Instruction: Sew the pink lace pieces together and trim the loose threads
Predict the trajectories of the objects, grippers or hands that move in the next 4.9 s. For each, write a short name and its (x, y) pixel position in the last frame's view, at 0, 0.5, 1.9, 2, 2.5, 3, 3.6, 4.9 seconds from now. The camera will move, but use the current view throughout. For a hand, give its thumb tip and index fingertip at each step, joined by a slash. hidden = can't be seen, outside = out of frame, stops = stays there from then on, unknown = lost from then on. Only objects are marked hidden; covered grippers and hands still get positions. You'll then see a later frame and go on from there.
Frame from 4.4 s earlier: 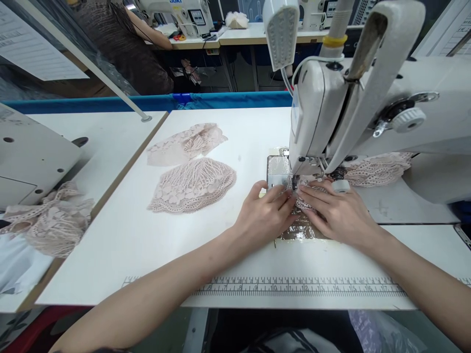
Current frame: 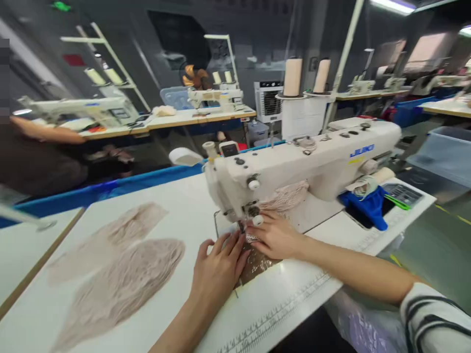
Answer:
pink scalloped lace cup piece: (250, 238) (257, 245) (226, 236) (226, 237) (225, 236) (225, 237) (223, 236) (243, 238)
left hand: (245, 248)/(246, 236) (253, 255)/(254, 240) (247, 253)/(247, 241) (250, 256)/(248, 242) (256, 260)/(248, 240) (255, 260)/(248, 240) (240, 257)/(246, 255) (244, 236)/(245, 236)
right hand: (252, 244)/(247, 233) (257, 230)/(246, 224) (261, 236)/(248, 238) (262, 236)/(248, 236) (263, 238)/(247, 233) (264, 237)/(248, 234) (254, 241)/(248, 247) (249, 229)/(252, 230)

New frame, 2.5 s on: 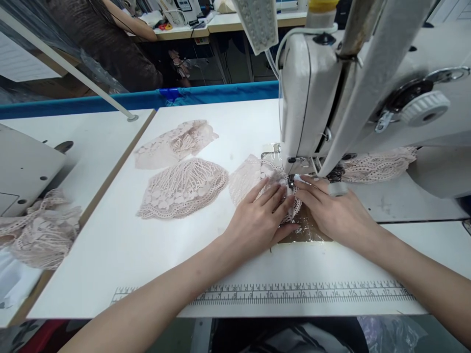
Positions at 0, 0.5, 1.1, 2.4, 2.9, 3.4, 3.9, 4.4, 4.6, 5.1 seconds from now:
pink scalloped lace cup piece: (269, 182) (269, 183) (269, 181) (288, 191) (267, 187) (264, 185) (264, 183) (264, 183) (264, 182) (264, 178)
left hand: (299, 225)/(294, 198) (298, 224)/(295, 198) (284, 216)/(291, 215) (292, 191)/(291, 191) (289, 213)/(297, 204) (286, 215)/(295, 204) (285, 210)/(297, 199) (281, 212)/(296, 204) (282, 210)/(295, 202) (286, 214)/(293, 205)
right hand: (313, 203)/(295, 189) (315, 203)/(295, 191) (305, 204)/(293, 206) (303, 187)/(302, 188) (306, 210)/(300, 215) (305, 211)/(298, 212) (306, 206)/(298, 209) (303, 209)/(294, 207) (302, 208)/(295, 205) (302, 209)/(296, 202)

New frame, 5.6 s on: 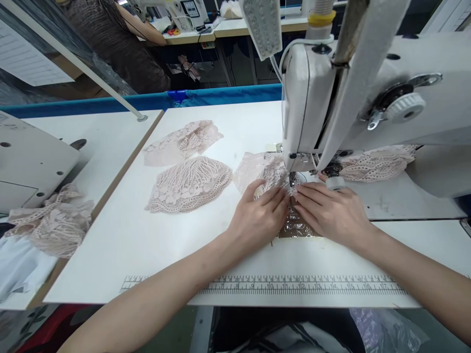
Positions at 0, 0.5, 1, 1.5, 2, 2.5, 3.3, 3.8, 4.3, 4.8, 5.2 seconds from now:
pink scalloped lace cup piece: (268, 174) (267, 168) (264, 163) (282, 212) (226, 285) (178, 187) (188, 185) stops
pale pink lace and mesh piece: (166, 150) (166, 150) (166, 150) (166, 150) (166, 150) (166, 150) (181, 145) (173, 149) (169, 149) (164, 178) (168, 184)
pink gathered lace piece: (200, 135) (200, 135) (200, 135) (200, 135) (200, 135) (200, 135) (200, 135) (212, 137) (219, 135) stops
left hand: (288, 208)/(292, 199) (290, 201)/(291, 190) (275, 189)/(280, 181) (272, 203)/(278, 199) (198, 319)/(200, 292) (162, 162)/(160, 178) (162, 155)/(164, 150) (156, 155)/(152, 149) (140, 137)/(138, 135) (63, 158)/(71, 152) (82, 184)/(79, 178)
right hand: (299, 204)/(295, 194) (299, 199)/(295, 189) (304, 198)/(301, 188) (298, 228)/(288, 196) (227, 271)/(240, 276) (195, 170)/(208, 177) (216, 160)/(213, 157) (217, 147)/(222, 151) (212, 155)/(208, 152) (160, 136)/(162, 148) (170, 165)/(172, 155)

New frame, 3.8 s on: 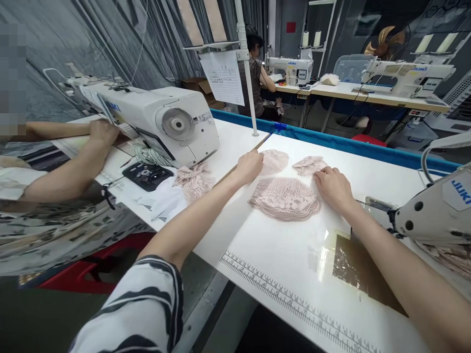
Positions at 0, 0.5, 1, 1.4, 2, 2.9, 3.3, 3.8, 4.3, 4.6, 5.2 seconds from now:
pale pink lace and mesh piece: (271, 162) (267, 160) (289, 186) (295, 193) (275, 219) (261, 234) stops
pink gathered lace piece: (310, 166) (323, 168) (323, 168) (323, 168) (323, 168) (348, 238) (335, 244) (397, 307) (385, 310) (374, 295) (362, 274)
left hand: (266, 163)/(264, 158) (263, 148)/(259, 146) (286, 161)/(281, 157) (294, 179)/(287, 174) (297, 213)/(293, 205) (347, 270)/(334, 254) (349, 260)/(336, 241) (433, 289)/(417, 301) outside/(445, 320) (464, 305)/(414, 288) (421, 262)/(395, 258)
right hand: (316, 175)/(313, 179) (320, 182)/(314, 178) (323, 163)/(307, 168) (328, 185)/(320, 176) (329, 214)/(321, 206) (375, 290)/(352, 270) (365, 242)/(355, 245) outside outside/(456, 332) (470, 316)/(443, 311) (448, 310)/(442, 310)

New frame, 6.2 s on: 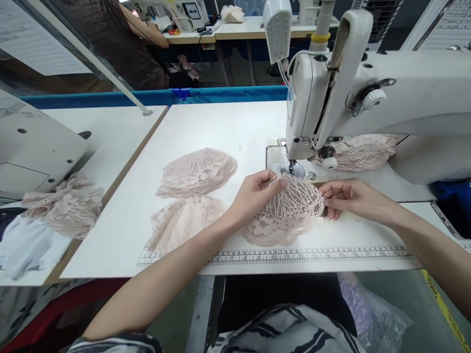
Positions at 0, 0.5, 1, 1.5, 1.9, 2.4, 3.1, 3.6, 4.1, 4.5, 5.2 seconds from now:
pink gathered lace piece: (284, 209) (282, 214) (290, 211) (289, 215) (288, 214) (285, 212) (290, 221) (289, 223) (290, 223) (291, 226) (300, 220)
left hand: (290, 182)/(280, 190) (294, 182)/(284, 193) (289, 191)/(285, 194) (285, 196)/(281, 202) (291, 195)/(282, 196) (294, 192)/(283, 190) (277, 193)/(276, 211) (279, 195)/(276, 214) (286, 199)/(302, 190) (287, 202)/(299, 205) (290, 205)/(297, 196)
right hand: (318, 203)/(316, 203) (299, 196)/(295, 184) (302, 194)/(295, 187) (304, 198)/(297, 198) (302, 195)/(295, 190) (298, 190)/(292, 186) (303, 199)/(295, 190) (304, 203)/(299, 199) (308, 212)/(302, 223) (309, 217)/(306, 230) (296, 183)/(296, 187)

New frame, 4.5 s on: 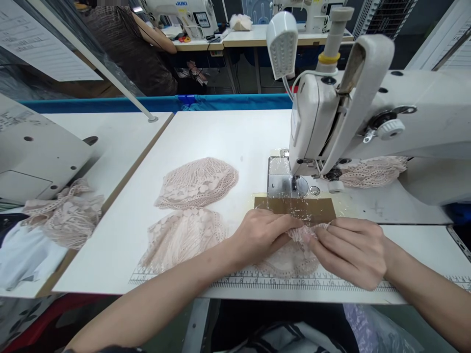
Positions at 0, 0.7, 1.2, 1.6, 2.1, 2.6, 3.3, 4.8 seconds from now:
pink gathered lace piece: (293, 252) (303, 241) (298, 230) (299, 226) (299, 225) (299, 218) (300, 201) (296, 202)
left hand: (290, 224)/(302, 228) (293, 224)/(301, 214) (296, 216)/(299, 202) (295, 212)/(300, 199) (296, 212)/(300, 198) (296, 207)/(299, 195) (276, 209)/(286, 219) (290, 221)/(299, 211)
right hand: (314, 243)/(309, 256) (300, 199)/(300, 202) (307, 201)/(302, 192) (306, 200)/(303, 189) (307, 200)/(303, 188) (307, 198)/(303, 189) (314, 215)/(307, 211) (312, 213)/(306, 220)

